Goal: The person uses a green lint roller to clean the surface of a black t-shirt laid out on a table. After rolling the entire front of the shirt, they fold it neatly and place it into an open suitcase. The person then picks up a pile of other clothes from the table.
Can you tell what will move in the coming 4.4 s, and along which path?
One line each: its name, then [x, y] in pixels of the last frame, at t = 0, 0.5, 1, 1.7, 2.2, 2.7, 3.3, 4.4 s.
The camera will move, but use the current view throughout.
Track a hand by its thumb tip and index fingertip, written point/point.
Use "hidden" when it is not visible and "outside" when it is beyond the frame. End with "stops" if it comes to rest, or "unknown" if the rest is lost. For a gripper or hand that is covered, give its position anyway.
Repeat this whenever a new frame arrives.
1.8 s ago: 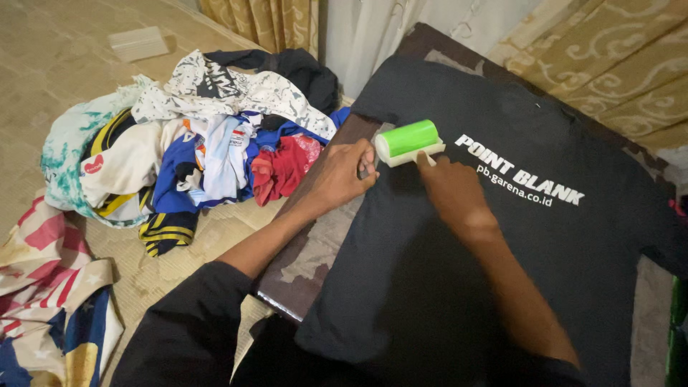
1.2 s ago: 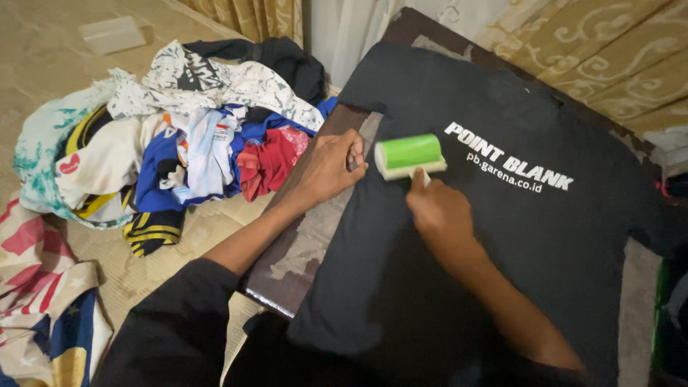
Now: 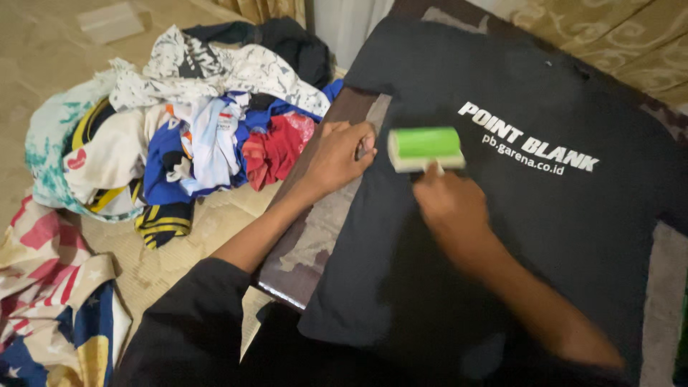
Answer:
green lint roller with white handle: [427, 149] [366, 226] [367, 223] [385, 193] [396, 200] [423, 219] [387, 243] [339, 298]
left hand: [374, 154]/[367, 149] [376, 155]/[367, 148] [372, 154]/[368, 145] [367, 152]/[383, 150] [364, 148]/[382, 149] [378, 165]/[381, 150] [379, 166]/[382, 150] [377, 159]/[379, 141]
right hand: [428, 185]/[428, 176] [415, 243]/[383, 225] [421, 240]/[383, 225] [429, 222]/[403, 196] [433, 229]/[409, 202] [468, 247]/[435, 219] [433, 270]/[401, 245] [418, 311]/[361, 291]

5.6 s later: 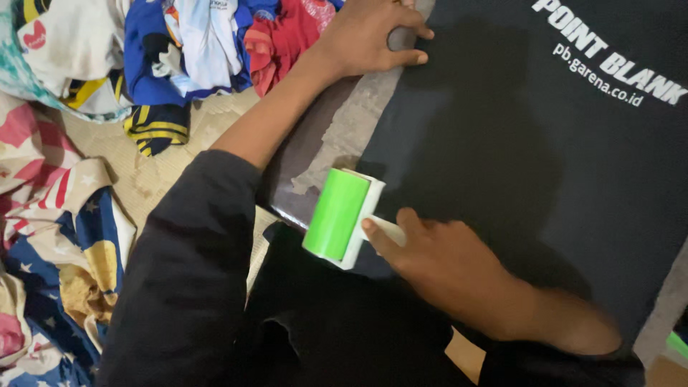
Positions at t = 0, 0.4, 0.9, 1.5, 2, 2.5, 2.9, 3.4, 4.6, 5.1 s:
green lint roller with white handle: [344, 217] [341, 211] [411, 157] [402, 157] [563, 223] [631, 170] [635, 261] outside [687, 200] outside
left hand: [418, 62]/[424, 36] [416, 66]/[425, 38] [419, 66]/[430, 37] [416, 67]/[428, 39] [421, 67]/[431, 39] [537, 85]/[549, 57] [595, 130]/[611, 117] [631, 160]/[656, 133] [621, 167]/[644, 148] [631, 165]/[684, 128]
right hand: [410, 259]/[365, 221] [401, 247]/[367, 217] [444, 197]/[428, 163] [437, 204]/[419, 163] [580, 282]/[587, 243] [621, 216]/[643, 189] [635, 304]/[652, 276] outside [673, 246]/outside outside

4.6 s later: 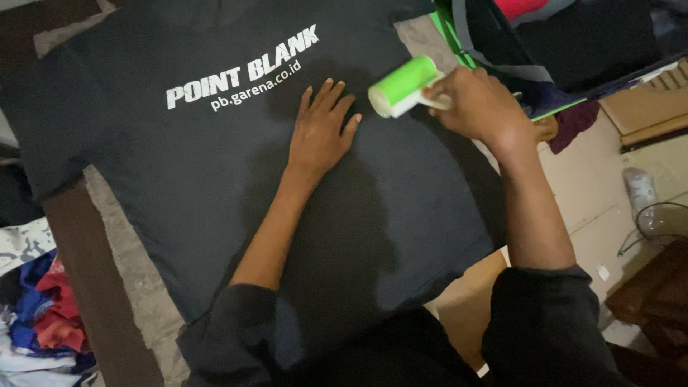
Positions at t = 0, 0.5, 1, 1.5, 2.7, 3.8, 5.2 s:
green lint roller with white handle: [406, 87] [420, 84] [396, 63] [375, 111] [385, 113] [380, 109] [403, 109]
left hand: [358, 116]/[350, 95] [357, 112]/[342, 73] [361, 116]/[343, 73] [375, 134]/[360, 97] [382, 150]/[367, 98] [369, 136]/[373, 104] [386, 145]/[379, 99]
right hand: [437, 114]/[429, 93] [456, 103]/[449, 94] [422, 88]/[415, 66] [405, 128]/[396, 106] [429, 123]/[418, 106] [414, 127]/[411, 105] [426, 132]/[429, 109]

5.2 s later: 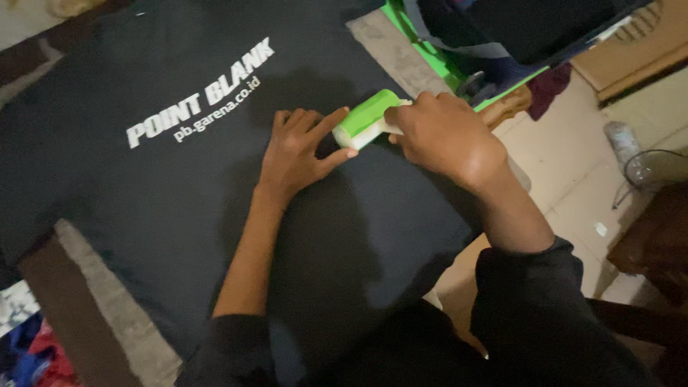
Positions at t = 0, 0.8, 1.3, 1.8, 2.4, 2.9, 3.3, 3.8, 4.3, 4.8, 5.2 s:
green lint roller with white handle: [369, 119] [412, 146] [365, 58] [453, 169] [319, 57] [263, 191] [215, 266] [152, 268] [120, 285] [128, 271] [116, 269]
left hand: [357, 155]/[344, 112] [330, 121]/[318, 100] [324, 121]/[316, 112] [321, 117]/[316, 114] [317, 154]/[302, 124] [190, 380]/[153, 353] outside outside/[159, 380] [195, 377]/[115, 378] [186, 377]/[132, 371] [181, 381]/[129, 375]
right hand: [394, 139]/[394, 116] [416, 190]/[440, 178] [372, 98]/[388, 78] [486, 195]/[509, 173] [333, 91]/[349, 70] [307, 186]/[275, 168] [265, 246]/[228, 236] [179, 249]/[157, 237] [142, 250]/[114, 255] [134, 247]/[107, 250] [128, 240]/[96, 251]

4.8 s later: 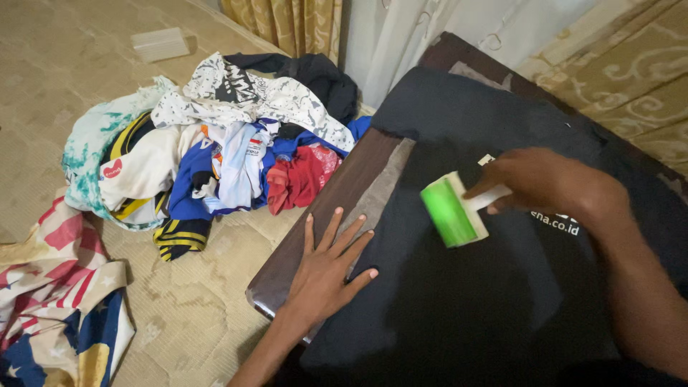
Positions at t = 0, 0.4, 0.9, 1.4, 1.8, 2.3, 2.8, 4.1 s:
green lint roller with white handle: [454, 211] [448, 200] [398, 191] [481, 215] [437, 216] [421, 210] [424, 214] [441, 229]
right hand: [487, 214]/[464, 192] [483, 206]/[458, 184] [439, 200]/[417, 179] [494, 217]/[496, 204] [459, 216]/[462, 209] [438, 210]/[448, 200] [440, 208]/[450, 197] [464, 232]/[470, 230]

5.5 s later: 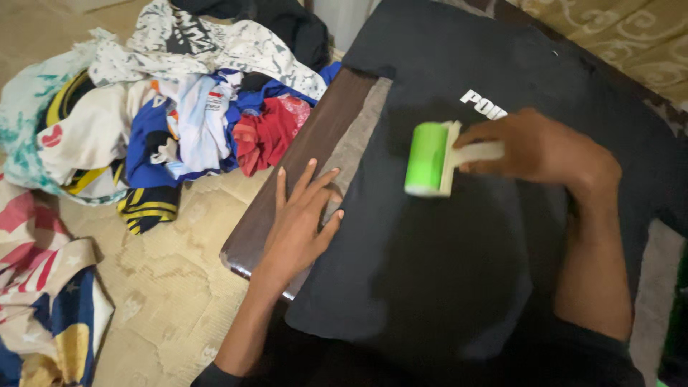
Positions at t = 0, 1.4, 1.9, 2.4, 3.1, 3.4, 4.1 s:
green lint roller with white handle: [432, 159] [422, 176] [415, 125] [363, 165] [374, 133] [362, 183] [379, 168]
left hand: [339, 214]/[337, 203] [334, 217]/[330, 214] [331, 220]/[327, 217] [332, 221]/[327, 218] [335, 223]/[310, 166] [335, 224]/[304, 159] [303, 196]/[301, 183]
right hand: [461, 170]/[457, 147] [453, 191]/[444, 159] [429, 114]/[429, 97] [375, 148]/[377, 133] [374, 124]/[372, 102] [362, 165]/[361, 139] [380, 164]/[385, 141]

